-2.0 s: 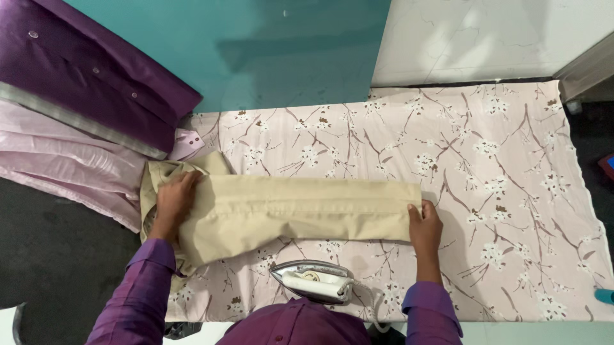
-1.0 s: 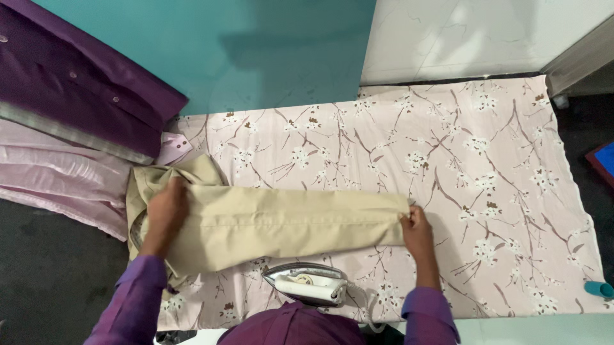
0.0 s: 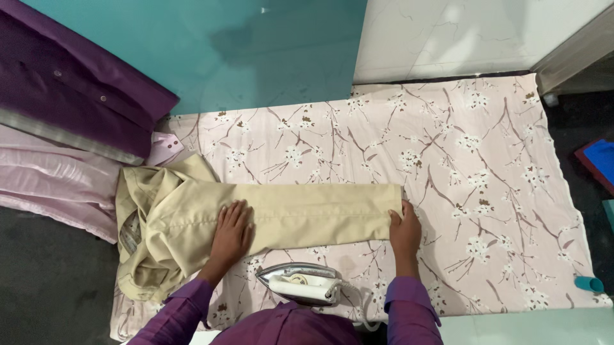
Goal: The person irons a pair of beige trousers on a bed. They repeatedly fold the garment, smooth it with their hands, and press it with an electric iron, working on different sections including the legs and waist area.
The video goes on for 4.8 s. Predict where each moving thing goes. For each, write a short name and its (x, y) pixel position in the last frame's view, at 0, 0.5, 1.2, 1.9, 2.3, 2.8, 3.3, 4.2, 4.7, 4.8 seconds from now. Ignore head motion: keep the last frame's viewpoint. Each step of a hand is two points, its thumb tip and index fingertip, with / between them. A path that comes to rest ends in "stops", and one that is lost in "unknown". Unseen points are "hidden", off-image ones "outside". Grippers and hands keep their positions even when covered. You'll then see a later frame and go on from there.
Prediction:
beige trousers: (251, 215) (239, 216) (243, 221) (242, 219) stops
white and chrome electric iron: (301, 284) (301, 284) (301, 284) (301, 284) (301, 284) (301, 284) (303, 278) (279, 205) (341, 208) (355, 205)
left hand: (253, 225)/(251, 206) (231, 260)/(231, 238) (186, 265)/(202, 246) (257, 224)/(259, 207) (260, 215)/(257, 193) (262, 217)/(258, 195) (259, 215)/(256, 193) (240, 203)/(238, 181) (250, 202)/(243, 182) (249, 203)/(242, 182)
right hand: (391, 212)/(400, 202) (392, 216)/(405, 202) (395, 218)/(407, 205) (322, 214)/(327, 192) (331, 207)/(336, 187) (307, 227)/(309, 209) (277, 282)/(288, 266) (252, 197)/(266, 195) (322, 193)/(334, 192) (338, 189)/(354, 191)

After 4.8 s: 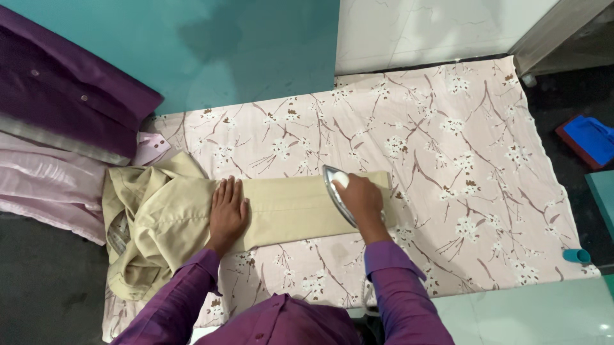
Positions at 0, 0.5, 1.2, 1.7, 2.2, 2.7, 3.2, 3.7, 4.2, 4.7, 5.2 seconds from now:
white and chrome electric iron: (350, 197) (332, 208) (326, 202) (288, 224) (286, 235) (300, 230) (346, 226) (344, 216) (361, 206) (342, 211) (317, 196)
left hand: (245, 201)/(236, 181) (244, 201)/(236, 181) (243, 205)/(236, 183) (234, 221)/(236, 201) (234, 225)/(239, 206) (231, 226)/(238, 209) (239, 224)/(241, 207) (271, 221)/(267, 198) (271, 220)/(268, 197) (252, 207)/(248, 187) (250, 207)/(246, 186)
right hand: (333, 183)/(348, 184) (308, 212)/(321, 200) (304, 199)/(312, 190) (255, 234)/(276, 226) (254, 246)/(269, 237) (270, 240)/(286, 230) (318, 230)/(334, 222) (331, 204)/(344, 201) (354, 186)/(360, 193) (325, 201)/(334, 193) (299, 180)/(311, 181)

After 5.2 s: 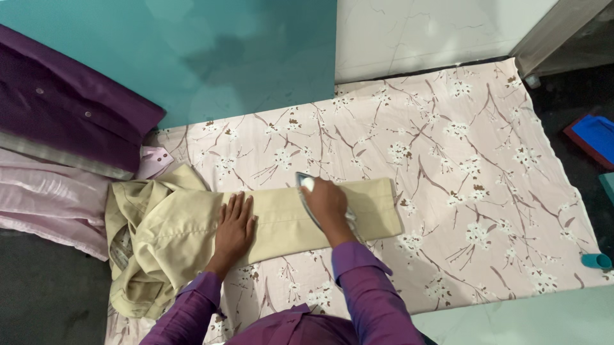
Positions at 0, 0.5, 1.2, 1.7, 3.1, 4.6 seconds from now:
white and chrome electric iron: (321, 204) (361, 202) (314, 215) (369, 211) (317, 222) (314, 278)
left hand: (254, 217)/(249, 196) (254, 217)/(248, 196) (253, 217)/(248, 196) (254, 217)/(249, 195) (248, 245)/(240, 217) (251, 248)/(250, 222)
right hand: (302, 188)/(314, 188) (347, 182)/(359, 186) (298, 199)/(309, 197) (360, 191)/(366, 194) (294, 227)/(305, 220) (379, 215)/(393, 215)

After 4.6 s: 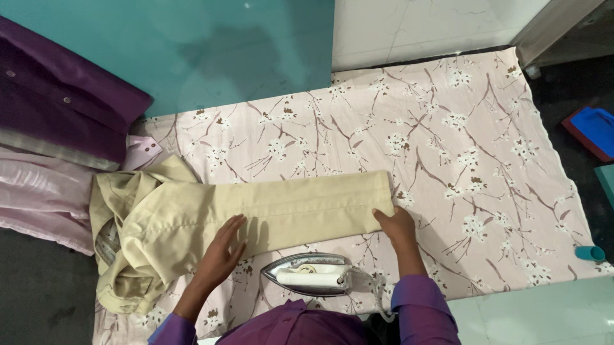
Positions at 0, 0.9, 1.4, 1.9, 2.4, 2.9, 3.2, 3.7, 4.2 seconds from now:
beige trousers: (228, 213) (201, 222) (231, 207) (245, 207) (244, 207) (244, 206) (236, 204) stops
left hand: (245, 244)/(244, 218) (244, 216)/(240, 204) (236, 219)/(235, 205) (197, 242)/(200, 233) (127, 247)/(129, 248) (137, 208)/(143, 219) (70, 184)/(70, 182) (102, 196)/(92, 189) (121, 270)/(103, 234)
right hand: (374, 210)/(388, 209) (292, 212)/(307, 203) (347, 194)/(355, 194) (401, 204)/(407, 202) (402, 202)/(406, 197) (401, 204)/(406, 199) (402, 204)/(404, 202) (404, 206)/(407, 204) (397, 214)/(400, 212)

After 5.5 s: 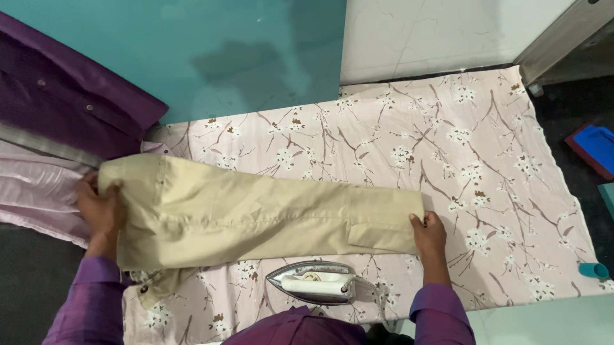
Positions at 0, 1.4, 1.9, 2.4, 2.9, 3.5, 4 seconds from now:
beige trousers: (249, 216) (254, 213) (265, 210) (263, 211) (261, 212) (256, 218) (252, 217)
white and chrome electric iron: (314, 282) (314, 282) (314, 282) (314, 282) (314, 282) (309, 283) (314, 227)
left hand: (121, 182)/(101, 175) (216, 170)/(215, 169) (160, 175)/(160, 172) (268, 204)/(272, 195) (272, 221)/(271, 198) (190, 177)/(195, 169) (180, 178)/(182, 174)
right hand: (410, 216)/(417, 216) (414, 214)/(421, 214) (425, 214)/(432, 212) (416, 215)/(423, 214) (406, 219)/(423, 205) (285, 306)/(292, 283) (292, 222)/(303, 214)

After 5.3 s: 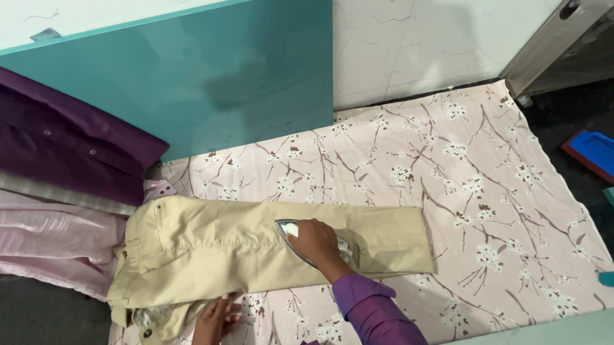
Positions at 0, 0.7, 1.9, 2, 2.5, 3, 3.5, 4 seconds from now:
white and chrome electric iron: (315, 245) (279, 246) (290, 248) (301, 244) (332, 242) (285, 232) (283, 220) (281, 218)
left hand: (224, 296)/(232, 304) (212, 287)/(215, 291) (253, 254)/(237, 239) (253, 254)/(236, 238) (253, 252)/(232, 234) (256, 251)/(244, 230) stops
right hand: (287, 237)/(297, 233) (249, 241)/(263, 236) (269, 235)/(279, 224) (283, 235)/(292, 223) (313, 236)/(327, 219) (254, 225)/(270, 222) (253, 216)/(268, 209) (253, 221)/(265, 211)

